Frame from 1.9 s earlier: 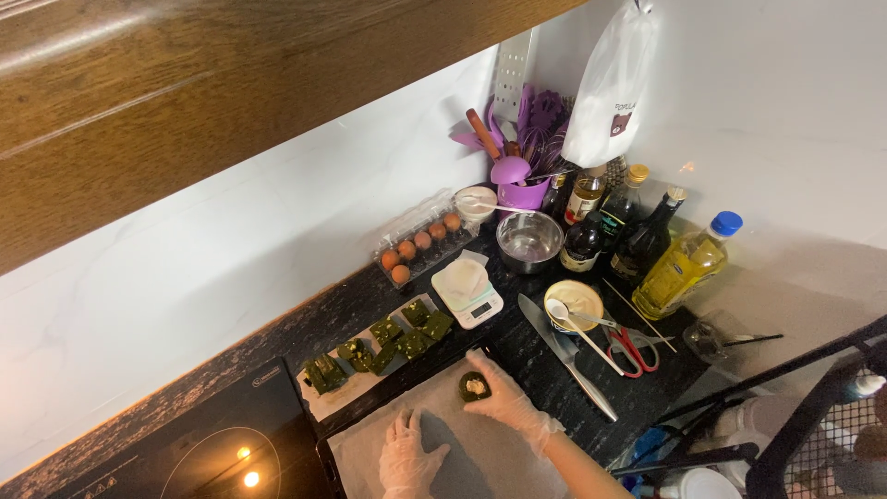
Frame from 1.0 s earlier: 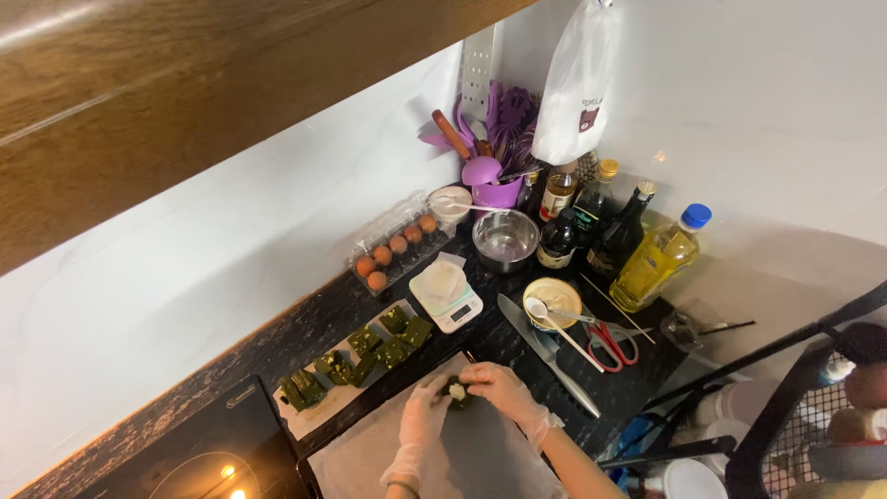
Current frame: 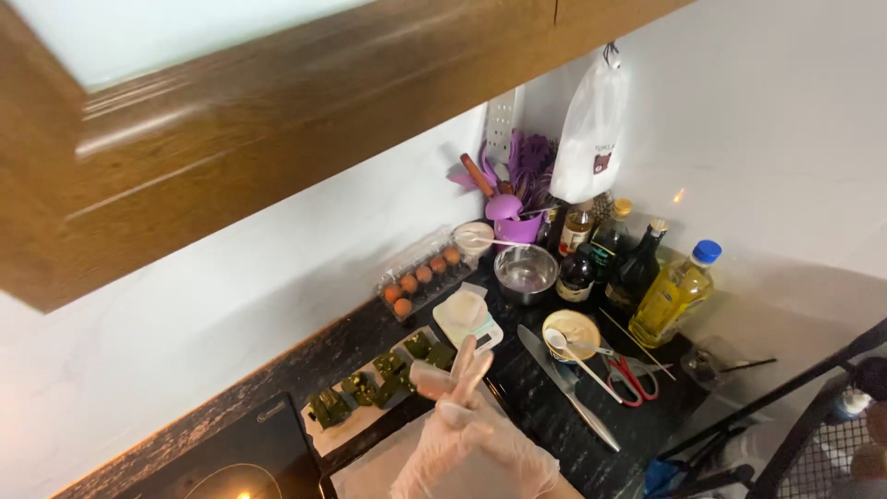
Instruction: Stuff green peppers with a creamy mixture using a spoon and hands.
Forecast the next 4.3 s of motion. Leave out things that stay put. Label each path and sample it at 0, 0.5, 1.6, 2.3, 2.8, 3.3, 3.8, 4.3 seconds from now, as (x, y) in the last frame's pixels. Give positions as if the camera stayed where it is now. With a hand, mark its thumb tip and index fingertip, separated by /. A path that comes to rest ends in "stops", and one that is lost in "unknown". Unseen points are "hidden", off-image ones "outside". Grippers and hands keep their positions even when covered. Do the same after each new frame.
green dough-like piece: (441, 356) (441, 356) (423, 361) (439, 306) (437, 372) (453, 406) (383, 408) (423, 424)
left hand: (468, 367)/(465, 340) (521, 422)/(507, 364) unknown
right hand: (456, 411)/(436, 378) (469, 377)/(477, 337) (416, 365)/(435, 352) (442, 297)/(431, 301) (437, 357)/(427, 362) (480, 353)/(440, 380) (480, 352)/(414, 407) (446, 368)/(409, 401)

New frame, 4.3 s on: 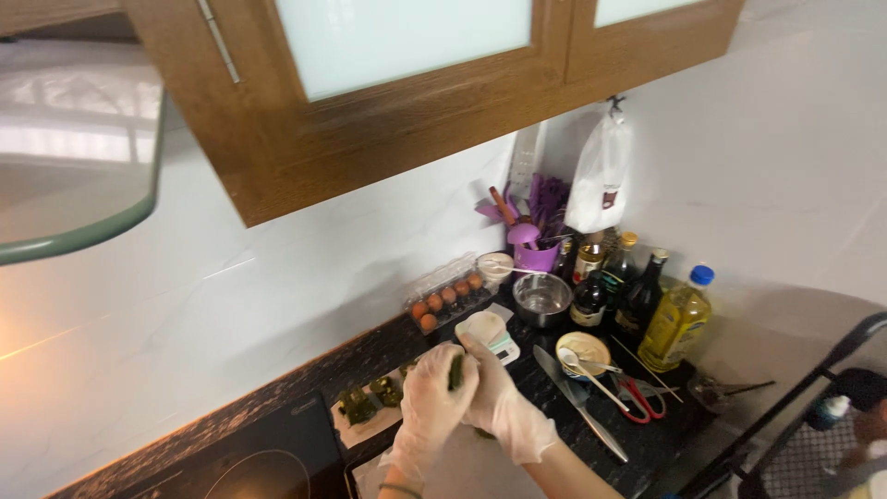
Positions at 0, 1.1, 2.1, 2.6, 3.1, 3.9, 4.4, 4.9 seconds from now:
green dough-like piece: (455, 371) (447, 391) (463, 383) (427, 363) (484, 337) (491, 339) (441, 352) (481, 363)
left hand: (461, 358)/(456, 349) (463, 374)/(459, 373) (470, 371)/(464, 329) (421, 325)/(434, 331) (501, 386)/(498, 363) (492, 365)/(479, 338) (461, 323)/(460, 339) (476, 344)/(451, 301)
right hand: (472, 337)/(443, 359) (481, 338)/(454, 380) (466, 344)/(455, 354) (502, 322)/(447, 319) (518, 328)/(489, 316) (511, 320)/(494, 306) (509, 315)/(463, 313) (495, 330)/(454, 319)

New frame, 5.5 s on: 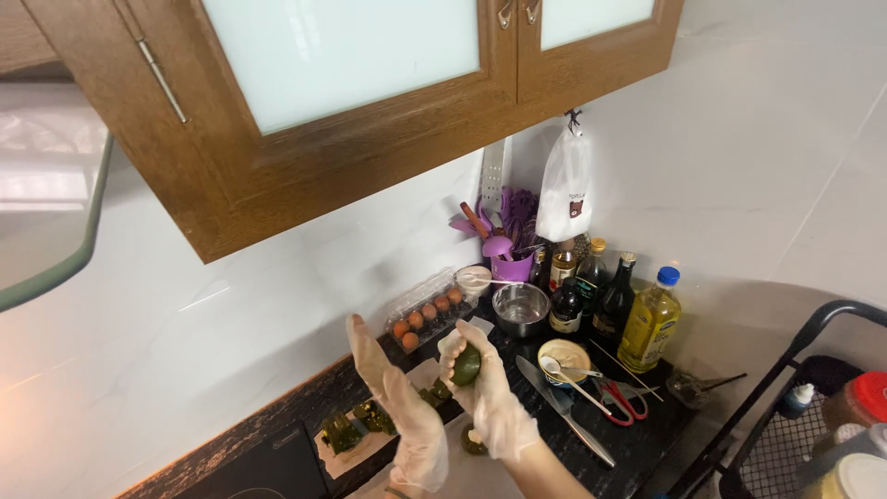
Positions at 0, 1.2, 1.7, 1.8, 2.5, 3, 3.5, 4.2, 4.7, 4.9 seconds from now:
green dough-like piece: (466, 366) (452, 372) (466, 372) (467, 370) (446, 374) (446, 369) (457, 371) (451, 383) (449, 381) (452, 390)
left hand: (385, 366)/(354, 330) (459, 348)/(457, 309) (469, 394)/(463, 355) (468, 393)/(466, 356) (447, 380)/(438, 372) (454, 388)/(431, 338) (466, 391)/(443, 345) (449, 401)/(444, 361) (455, 411)/(458, 377) (457, 418)/(459, 386)
right hand: (467, 324)/(466, 343) (465, 342)/(445, 320) (461, 334)/(455, 342) (462, 335)/(456, 344) (453, 335)/(426, 348) (463, 330)/(438, 338) (456, 336)/(436, 341) (446, 344)/(417, 354) (453, 337)/(438, 364) (442, 350)/(439, 373)

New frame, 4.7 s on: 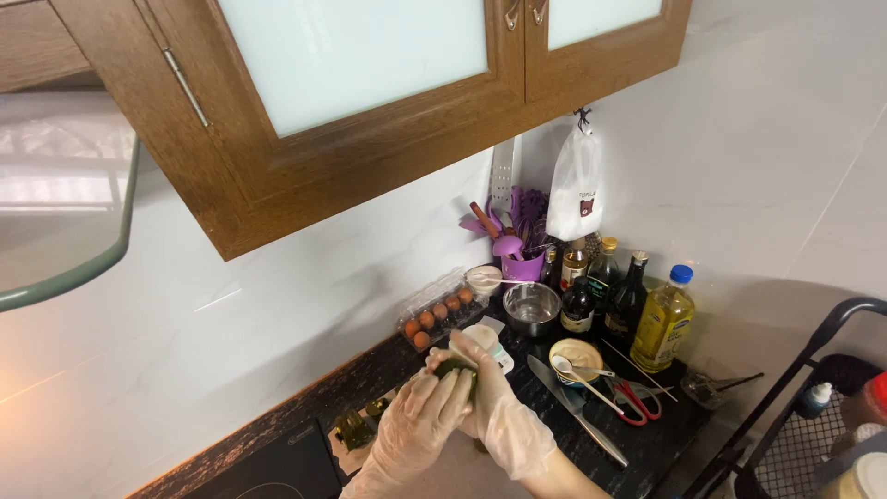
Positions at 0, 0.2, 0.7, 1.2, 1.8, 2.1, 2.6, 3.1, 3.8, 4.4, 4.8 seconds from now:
green dough-like piece: (456, 376) (459, 384) (469, 387) (468, 384) (470, 363) (468, 378) (470, 358) (474, 360) (483, 373) (484, 382) (479, 360)
left hand: (462, 405)/(464, 371) (465, 413)/(465, 380) (468, 420)/(465, 382) (479, 409)/(476, 388) (456, 383)/(469, 363) (476, 406)/(469, 383) (470, 385)/(472, 358) (481, 388)/(474, 368) (476, 402)/(493, 379) (489, 428)/(479, 379) (479, 393)/(490, 362)
right hand: (458, 332)/(444, 359) (448, 346)/(445, 368) (463, 345)/(443, 363) (456, 350)/(457, 368) (468, 326)/(453, 339) (454, 342)/(450, 362) (482, 319)/(447, 334) (469, 326)/(463, 342) (466, 338)/(466, 353) (462, 354)/(454, 368) (478, 331)/(473, 341)

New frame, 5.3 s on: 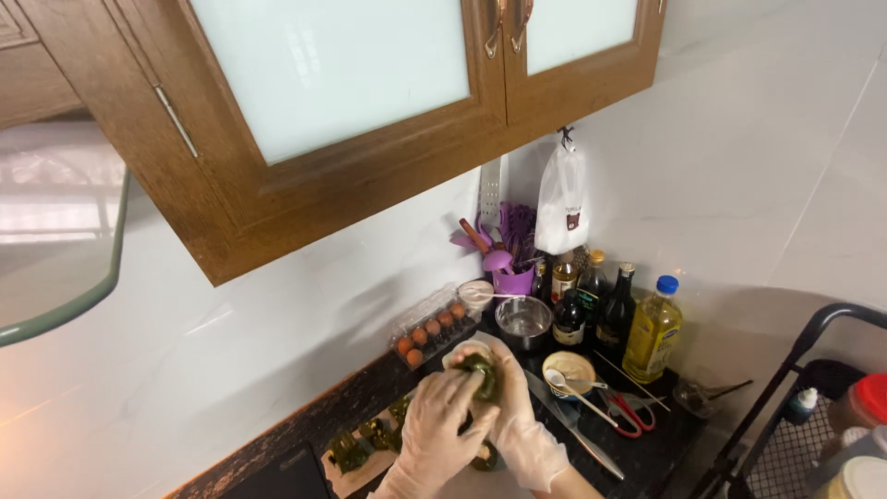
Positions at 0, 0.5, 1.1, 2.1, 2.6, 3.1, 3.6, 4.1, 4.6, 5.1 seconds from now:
green dough-like piece: (478, 377) (465, 366) (461, 363) (464, 364) (475, 373) (479, 365) (485, 385) (484, 367) (488, 380) (489, 359)
left hand: (488, 403)/(483, 384) (475, 386)/(460, 362) (475, 391)/(479, 359) (464, 398)/(473, 368) (480, 407)/(483, 383) (475, 399)/(489, 374) (488, 418)/(495, 391) (478, 397)/(485, 375) (489, 406)/(494, 384) (480, 391)/(497, 370)
right hand: (489, 344)/(470, 357) (498, 330)/(454, 337) (465, 336)/(448, 348) (473, 328)/(438, 349) (470, 339)/(463, 357) (488, 333)/(450, 352) (476, 357)/(469, 367) (494, 332)/(455, 351) (482, 343)/(473, 358) (497, 322)/(456, 333)

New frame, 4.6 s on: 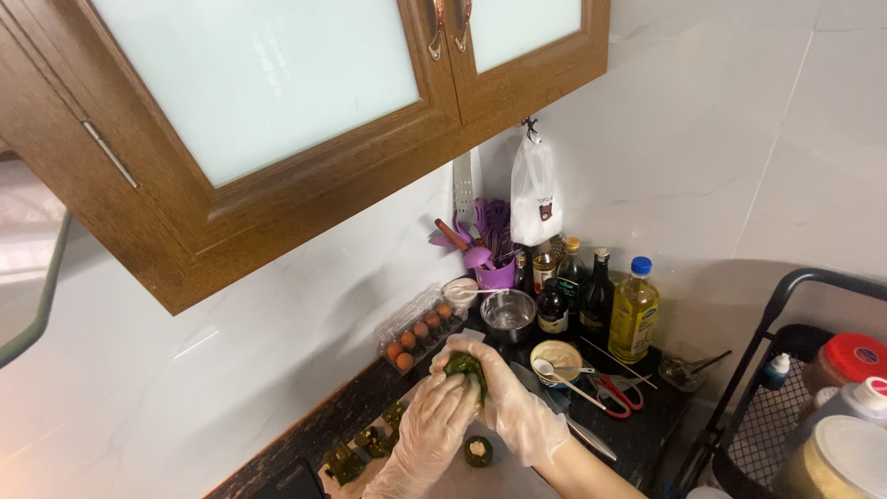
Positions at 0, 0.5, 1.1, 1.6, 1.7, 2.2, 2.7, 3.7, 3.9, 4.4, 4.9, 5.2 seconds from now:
green dough-like piece: (466, 371) (464, 351) (468, 363) (463, 357) (466, 356) (472, 356) (465, 353) (465, 354) (464, 354) (453, 345) (457, 347) (461, 356)
left hand: (469, 397)/(472, 375) (459, 383)/(473, 361) (472, 401)/(472, 378) (473, 383)/(469, 357) (469, 385)/(472, 364) (482, 398)/(469, 355) (460, 381)/(471, 358) (474, 383)/(466, 356) (469, 386)/(468, 362) (468, 375)/(471, 348) (453, 369)/(460, 348) (476, 385)/(468, 366)
right hand: (458, 336)/(450, 352) (470, 315)/(430, 328) (458, 332)/(446, 359) (467, 316)/(443, 336) (469, 318)/(450, 340) (475, 311)/(450, 341) (463, 322)/(445, 340) (469, 320)/(451, 337) (464, 321)/(448, 341) (476, 340)/(454, 339) (471, 312)/(440, 319) (461, 320)/(453, 338)

